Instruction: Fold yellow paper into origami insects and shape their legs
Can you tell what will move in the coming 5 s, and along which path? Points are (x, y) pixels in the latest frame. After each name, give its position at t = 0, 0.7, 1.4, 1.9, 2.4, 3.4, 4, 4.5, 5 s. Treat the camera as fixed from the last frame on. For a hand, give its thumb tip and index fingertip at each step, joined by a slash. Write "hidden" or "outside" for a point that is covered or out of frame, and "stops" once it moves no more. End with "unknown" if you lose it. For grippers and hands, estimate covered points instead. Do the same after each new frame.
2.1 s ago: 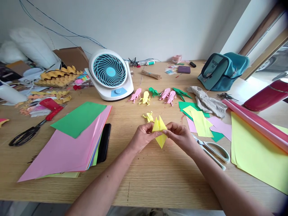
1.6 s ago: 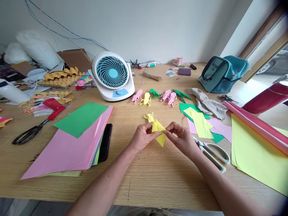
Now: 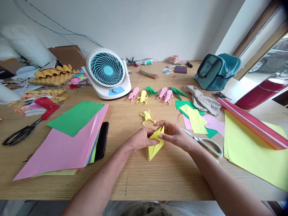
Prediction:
partly folded yellow origami paper: (156, 143) (155, 136) (159, 144) (161, 146) (160, 146) (163, 145) stops
left hand: (161, 143)/(160, 142) (161, 136)/(154, 139) (165, 148)/(157, 148) (159, 153)/(159, 153) (159, 154)/(158, 158) (161, 151)/(161, 153) (162, 152)/(161, 155) (162, 150)/(164, 153) (162, 150)/(162, 154)
right hand: (159, 136)/(155, 126) (158, 130)/(160, 129) (166, 151)/(162, 150) (164, 152)/(163, 153) (167, 153)/(166, 156) (170, 150)/(170, 154) (170, 150)/(169, 154) (170, 150)/(170, 151) (172, 151)/(171, 152)

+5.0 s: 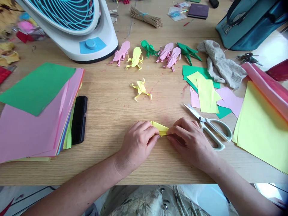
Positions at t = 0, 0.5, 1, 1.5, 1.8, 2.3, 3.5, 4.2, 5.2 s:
partly folded yellow origami paper: (159, 128) (158, 128) (157, 128) (157, 128) (155, 127) stops
left hand: (157, 133)/(157, 138) (154, 135)/(159, 135) (150, 131)/(152, 131) (152, 131)/(154, 134) (152, 136)/(154, 134) (149, 149)/(155, 135) (147, 147)/(159, 136) (147, 146)/(163, 132) (149, 145)/(167, 133)
right hand: (170, 135)/(168, 136) (165, 133)/(166, 136) (165, 133)/(167, 136) (165, 134)/(167, 137) (164, 133)/(167, 136) (166, 133)/(168, 136) (181, 136)/(179, 138) (171, 148)/(164, 133) (176, 145)/(176, 132)

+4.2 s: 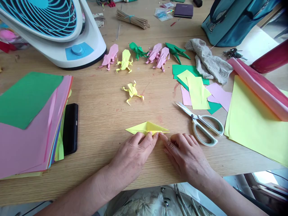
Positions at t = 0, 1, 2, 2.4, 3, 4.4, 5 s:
left hand: (143, 148)/(158, 133) (145, 148)/(161, 134) (148, 147)/(156, 132) (150, 146)/(157, 131) (147, 150)/(157, 135) (152, 153)/(154, 135) (149, 152)/(154, 135)
right hand: (167, 149)/(159, 134) (171, 145)/(170, 132) (168, 146)/(164, 133) (166, 147)/(161, 136) (167, 146)/(161, 136) (170, 149)/(168, 133) (170, 148)/(168, 133)

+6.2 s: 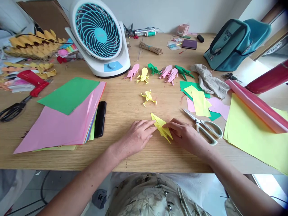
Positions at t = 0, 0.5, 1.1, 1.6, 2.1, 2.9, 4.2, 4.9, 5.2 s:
partly folded yellow origami paper: (162, 127) (158, 126) (158, 133) (157, 134) (155, 134) (155, 132) (154, 132) (151, 133) (150, 133)
left hand: (150, 134)/(158, 128) (156, 138)/(160, 131) (136, 126)/(151, 123) (152, 139)/(153, 139) (154, 143)/(157, 140) (154, 140)/(155, 141) (150, 138)/(151, 139) (142, 134)/(142, 135) (140, 134)/(141, 136)
right hand: (170, 130)/(163, 130) (168, 136)/(163, 138) (165, 135)/(163, 136) (163, 140)/(160, 139) (162, 141)/(154, 135) (161, 140)/(157, 138) (158, 138)/(157, 141) (158, 136)/(157, 138) (156, 136)/(158, 138)

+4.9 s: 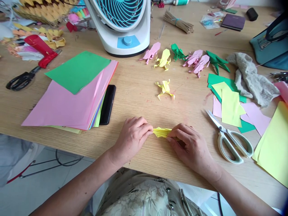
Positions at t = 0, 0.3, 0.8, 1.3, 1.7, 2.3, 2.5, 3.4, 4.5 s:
left hand: (152, 131)/(151, 132) (150, 130)/(150, 132) (143, 129)/(147, 131) (147, 128)/(148, 131) (149, 129)/(150, 132) (150, 130)/(151, 133) (150, 130)/(151, 133) (153, 131)/(151, 132) (161, 136)/(164, 135)
right hand: (170, 137)/(169, 140) (168, 137)/(170, 140) (170, 136)/(171, 139) (169, 136)/(171, 139) (170, 136)/(172, 140) (169, 136)/(172, 140) (169, 136)/(172, 141) (169, 135)/(172, 136) (170, 134)/(169, 133)

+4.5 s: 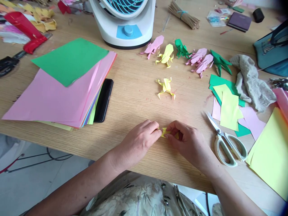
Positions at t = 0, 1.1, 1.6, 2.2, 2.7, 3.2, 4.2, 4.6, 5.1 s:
partly folded yellow origami paper: (164, 132) (159, 131) stops
left hand: (159, 137)/(162, 136) (156, 156)/(162, 136) (157, 158)/(161, 136) (154, 158)/(159, 135) (152, 158)/(159, 136) (151, 159)/(157, 136) (148, 158)/(152, 133) (146, 156)/(151, 134) (143, 151)/(150, 133)
right hand: (169, 135)/(168, 134) (169, 133)/(168, 133) (169, 133)/(168, 134) (170, 134)/(168, 134) (168, 134)/(169, 133) (167, 133)/(168, 133) (163, 132)/(168, 133) stops

